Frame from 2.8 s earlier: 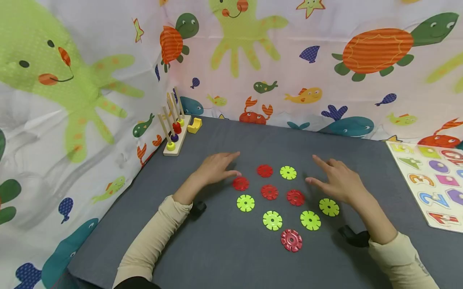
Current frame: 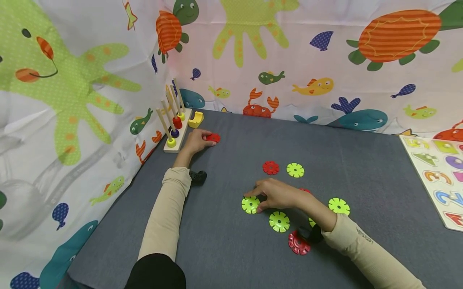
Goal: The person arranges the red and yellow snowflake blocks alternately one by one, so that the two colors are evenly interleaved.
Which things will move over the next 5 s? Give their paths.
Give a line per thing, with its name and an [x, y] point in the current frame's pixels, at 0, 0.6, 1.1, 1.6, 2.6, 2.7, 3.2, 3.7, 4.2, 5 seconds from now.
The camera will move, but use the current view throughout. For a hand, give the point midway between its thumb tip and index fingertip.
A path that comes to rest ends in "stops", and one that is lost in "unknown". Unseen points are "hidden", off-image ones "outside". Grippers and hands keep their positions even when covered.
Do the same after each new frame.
yellow-green snowflake block: [250, 204] [251, 205] [251, 188] [245, 156] [228, 141] stops
left hand: [216, 138] [216, 138] [216, 138] [216, 138] [216, 139] [216, 139] [216, 139] [225, 138] [231, 141] [231, 140]
right hand: [251, 204] [251, 206] [251, 189] [246, 156] [230, 140] [229, 140] [229, 139] [241, 138] [254, 136] [273, 167]

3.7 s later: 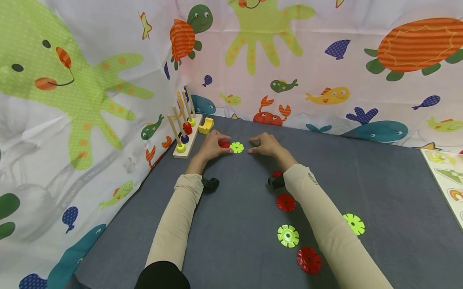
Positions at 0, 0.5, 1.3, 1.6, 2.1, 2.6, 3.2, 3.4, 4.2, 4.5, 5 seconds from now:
red snowflake block: [278, 173] [278, 173] [278, 173] [281, 177] [281, 177] [280, 177] [280, 177] [279, 178] [256, 178] [256, 178] [260, 173]
right hand: [251, 145] [264, 143] [283, 177] [283, 178] [284, 178] [282, 178] [281, 178] [282, 178] [261, 177] [256, 180] [260, 173]

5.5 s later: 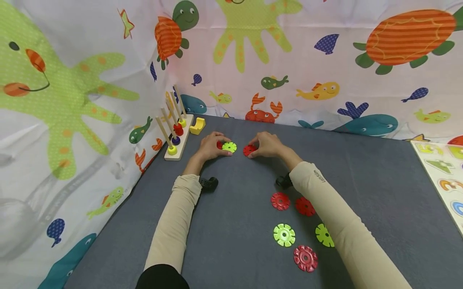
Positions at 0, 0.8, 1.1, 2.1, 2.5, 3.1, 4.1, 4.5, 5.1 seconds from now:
yellow-green snowflake block: hidden hidden hidden [302, 178] [303, 179] [301, 170] [262, 152] stops
left hand: [233, 147] [233, 147] [234, 146] [248, 150] stops
right hand: [250, 151] [244, 149] [253, 144] [301, 178] [301, 179] [298, 171] [262, 152] [260, 152] [273, 155]

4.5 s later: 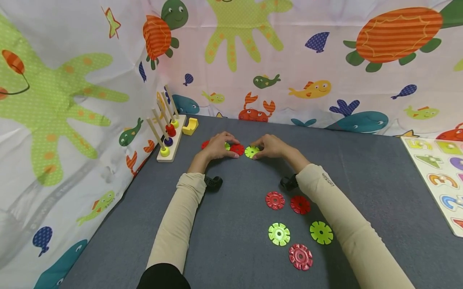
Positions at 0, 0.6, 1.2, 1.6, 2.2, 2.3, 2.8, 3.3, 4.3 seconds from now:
red snowflake block: [275, 201] [275, 201] [275, 201] [275, 200] [276, 200] [277, 200] [284, 188] [277, 153] [267, 153]
left hand: [241, 150] [250, 149] [254, 152] stops
right hand: [253, 151] [266, 154] [284, 190] [279, 199] [276, 201] [277, 201] [284, 188] [278, 154] [268, 153]

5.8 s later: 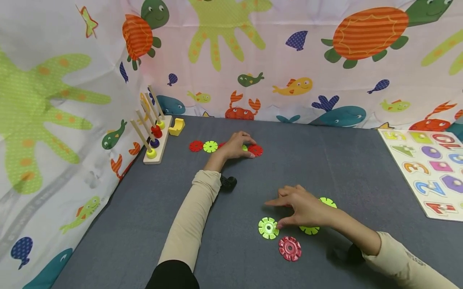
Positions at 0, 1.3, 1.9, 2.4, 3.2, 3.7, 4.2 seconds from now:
yellow-green snowflake block: [268, 228] [267, 226] [273, 187] [273, 149] [270, 151] stops
right hand: [271, 215] [267, 227] [273, 188] [273, 150] [270, 151] [281, 158] [288, 193]

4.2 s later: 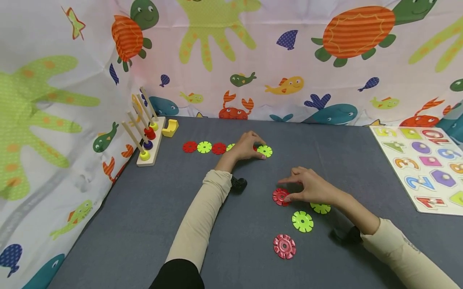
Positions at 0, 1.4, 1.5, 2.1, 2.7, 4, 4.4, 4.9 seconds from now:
red snowflake block: [282, 197] [286, 176] [286, 171] [282, 155] stops
right hand: [282, 191] [286, 176] [286, 172] [282, 154] [280, 152] [302, 216] [302, 221] [302, 223]

